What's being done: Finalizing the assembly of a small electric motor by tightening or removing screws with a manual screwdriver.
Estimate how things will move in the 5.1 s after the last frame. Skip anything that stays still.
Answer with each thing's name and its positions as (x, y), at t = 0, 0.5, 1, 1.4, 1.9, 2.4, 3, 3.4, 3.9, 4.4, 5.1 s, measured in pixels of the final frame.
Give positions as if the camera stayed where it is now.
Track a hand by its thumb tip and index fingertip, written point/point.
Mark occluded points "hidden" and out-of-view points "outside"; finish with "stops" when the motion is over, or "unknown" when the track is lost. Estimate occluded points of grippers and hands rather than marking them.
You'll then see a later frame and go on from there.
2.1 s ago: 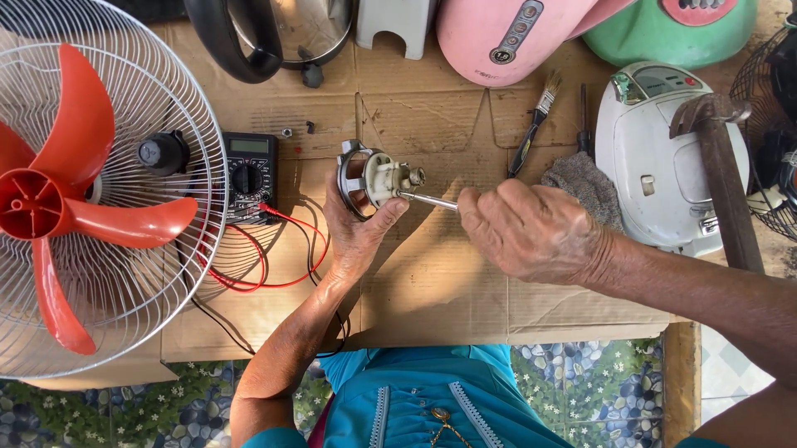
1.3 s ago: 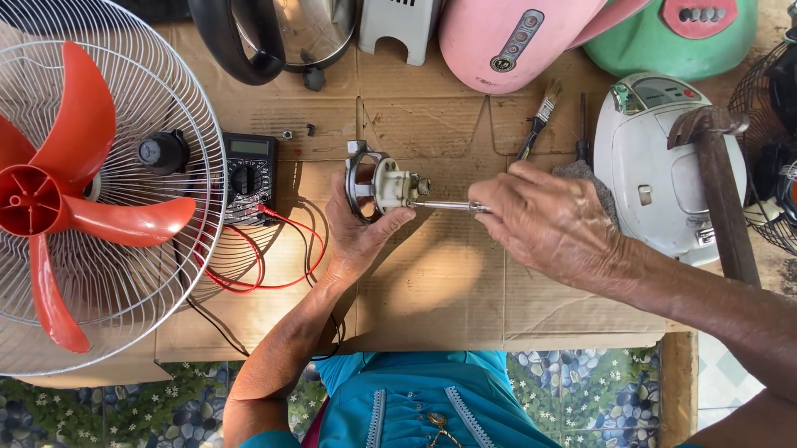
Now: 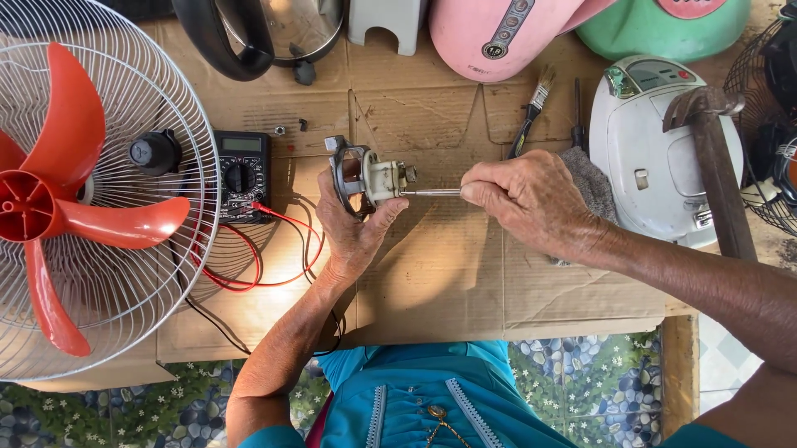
metal motor housing with cream plastic gearbox: (369, 178) (368, 176) (367, 177) (367, 176) (404, 147) (396, 119) (413, 133) (397, 133) (370, 83) (380, 91) (387, 94)
clear-handled screwdriver: (462, 192) (448, 200) (463, 191) (461, 199) (470, 124) (457, 81) (461, 93) (445, 99) (503, 123) (488, 146) (493, 146)
left hand: (404, 200)/(352, 166) (399, 195)/(355, 162) (402, 197)/(349, 164) (400, 199)/(349, 161) (412, 165)/(382, 129) (351, 121)/(373, 113) (358, 97)/(408, 105) (341, 101)/(387, 96) (296, 57)/(347, 32) (313, 63)/(366, 36) (325, 61)/(375, 41)
right hand: (469, 183)/(469, 202) (461, 214)/(453, 191) (467, 184)/(467, 198) (470, 194)/(465, 216) (466, 144)/(451, 123) (412, 156)/(440, 84) (424, 166)/(442, 95) (427, 171)/(418, 98) (512, 133)/(521, 122) (493, 151)/(503, 139) (496, 146)/(507, 138)

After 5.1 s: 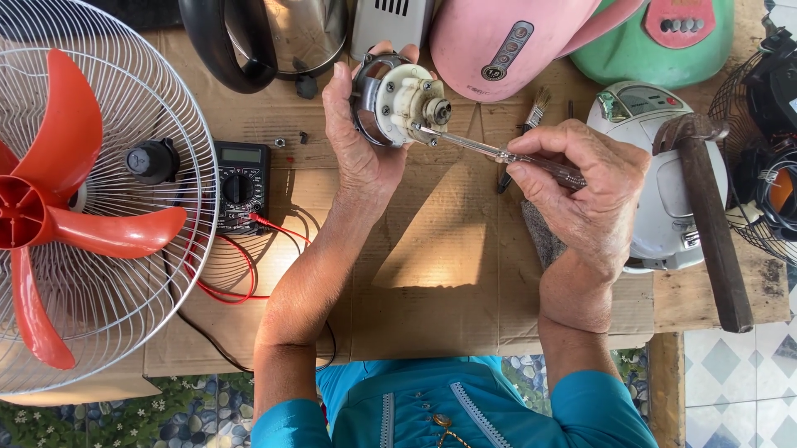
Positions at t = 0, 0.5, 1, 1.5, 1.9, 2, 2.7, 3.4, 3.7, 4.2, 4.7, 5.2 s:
metal motor housing with cream plastic gearbox: (398, 102) (401, 102) (417, 100) (395, 125) (380, 138) (379, 140) (373, 144) stops
clear-handled screwdriver: (503, 156) (507, 154) (535, 150) (506, 152) (478, 164) (475, 165) (469, 164) (466, 167) (466, 163) (470, 154) (467, 155) (463, 156)
left hand: (339, 67)/(389, 50) (340, 67)/(372, 67) (429, 122)/(409, 41) (411, 142)/(385, 85) (398, 157)/(378, 112) (395, 159)/(374, 114) (392, 162)/(362, 112) (391, 161)/(368, 119) (400, 160)/(355, 115) (403, 165)/(356, 115) (374, 153)/(379, 117) (396, 151)/(359, 112)
right hand: (506, 156)/(517, 148) (509, 151)/(519, 148) (544, 149)/(548, 139) (511, 153)/(515, 146) (476, 179)/(482, 158) (484, 169)/(481, 159) (467, 167)/(474, 144) (467, 163)/(475, 158) (471, 162)/(476, 145) (474, 146)/(484, 143) (477, 148)/(486, 142) (477, 155)/(479, 141)

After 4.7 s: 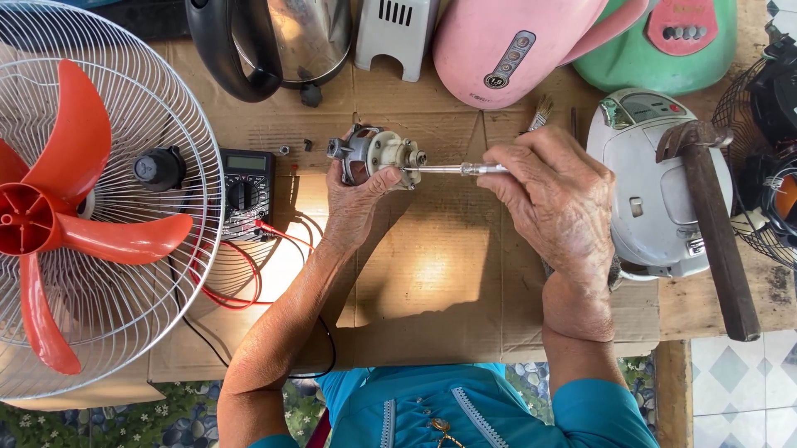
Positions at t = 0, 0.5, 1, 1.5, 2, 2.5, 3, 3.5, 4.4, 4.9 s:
left hand: (379, 165)/(384, 129) (401, 163)/(364, 124) (407, 165)/(363, 129) (390, 151)/(366, 130) (392, 151)/(362, 127) (395, 159)/(360, 116) (370, 168)/(353, 130) (338, 169)/(344, 138) (357, 149)/(332, 122) (406, 166)/(354, 120)
right hand: (482, 163)/(491, 156) (481, 169)/(483, 156) (486, 178)/(487, 165) (482, 176)/(479, 164) (476, 169)/(482, 156) (475, 171)/(487, 158) (480, 176)/(479, 170) (480, 167)/(492, 156) (474, 180)/(475, 160) (477, 162)/(486, 151)

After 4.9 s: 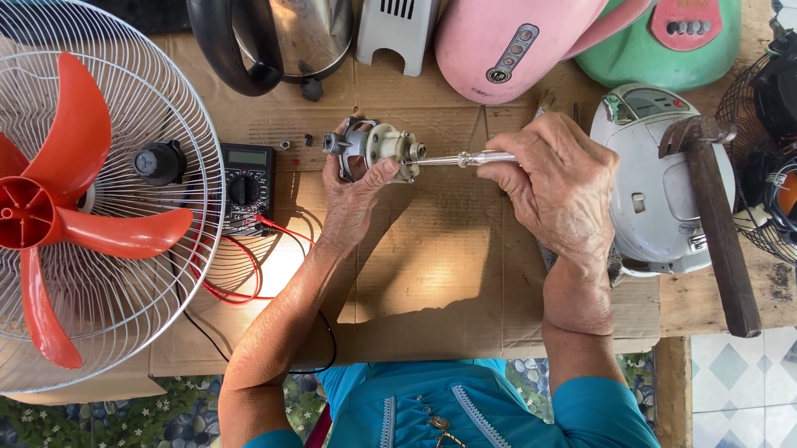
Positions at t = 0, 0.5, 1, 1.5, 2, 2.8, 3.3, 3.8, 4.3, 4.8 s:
clear-handled screwdriver: (470, 159) (466, 154) (468, 160) (457, 161) (467, 164) (474, 178) (477, 175) (470, 175) (479, 181) (479, 176)
left hand: (407, 162)/(354, 115) (396, 162)/(371, 130) (352, 149)/(375, 138) (327, 143)/(361, 140) (384, 160)/(352, 117) (388, 163)/(359, 120) (393, 167)/(342, 108) (388, 166)/(374, 139) (407, 190)/(335, 121) (397, 163)/(341, 111)
right hand: (478, 157)/(488, 146) (481, 148)/(486, 138) (479, 153)/(489, 148) (466, 166)/(479, 152) (479, 167)/(503, 151) (482, 187)/(494, 170) (499, 169)/(492, 175) (494, 188)/(484, 167) (505, 184)/(499, 176) (492, 187)/(490, 168)

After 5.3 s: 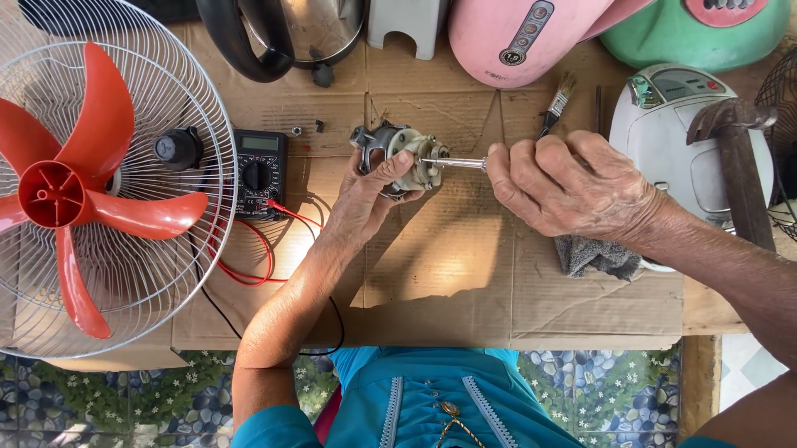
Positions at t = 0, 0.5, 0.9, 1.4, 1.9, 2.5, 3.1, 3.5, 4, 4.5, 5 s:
clear-handled screwdriver: (484, 164) (483, 171) (481, 173) (475, 173) (477, 177) (514, 165) (678, 41) (518, 132) (601, 272) (547, 204) (495, 189)
left hand: (383, 145)/(382, 123) (403, 152)/(394, 138) (398, 142)/(386, 140) (372, 136)/(386, 145) (397, 142)/(380, 142) (396, 147)/(402, 139) (395, 147)/(399, 138) (392, 146)/(398, 138) (399, 150)/(407, 144) (395, 151)/(400, 142) (384, 148)/(387, 146)
right hand: (504, 169)/(492, 148) (511, 175)/(500, 159) (502, 184)/(489, 160) (500, 183)/(485, 159) (510, 192)/(488, 163) (526, 157)/(537, 150) (651, 65)/(693, 1) (534, 151)/(529, 109) (630, 271)/(606, 262) (560, 211)/(561, 193) (509, 196)/(497, 175)

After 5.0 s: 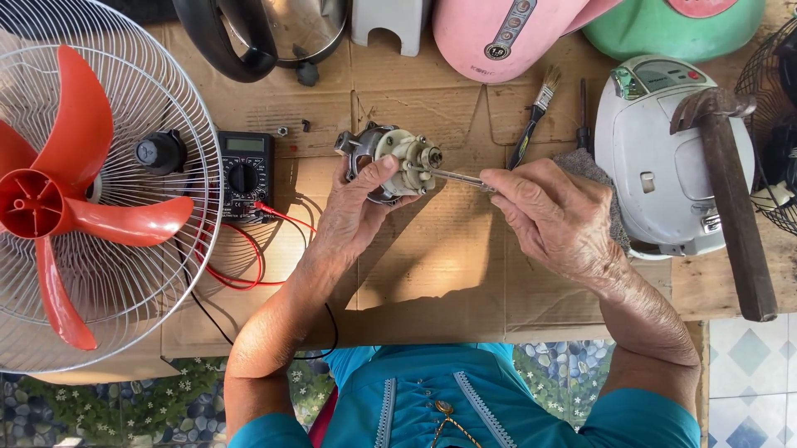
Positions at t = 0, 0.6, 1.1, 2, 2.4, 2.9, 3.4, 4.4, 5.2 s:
metal motor housing with cream plastic gearbox: (390, 162) (396, 163) (397, 164) (399, 164) (396, 163) (409, 174) stops
clear-handled screwdriver: (486, 185) (491, 189) (491, 179) (490, 187) (487, 188) (493, 207) (657, 312) (511, 197) (503, 212)
left hand: (372, 146)/(375, 145) (348, 146)/(377, 146) (405, 178)/(380, 131) (431, 174)/(396, 136) (420, 174)/(388, 124) (391, 157)/(404, 136) (379, 148)/(411, 138) (404, 165)/(414, 144) (379, 153)/(409, 131)
right hand: (500, 192)/(488, 171) (502, 193)/(490, 172) (525, 180)/(490, 166) (520, 189)/(500, 180) (530, 182)/(497, 183) (517, 217)/(503, 205) (671, 344)/(679, 327) (531, 184)/(518, 193) (515, 222)/(507, 216)

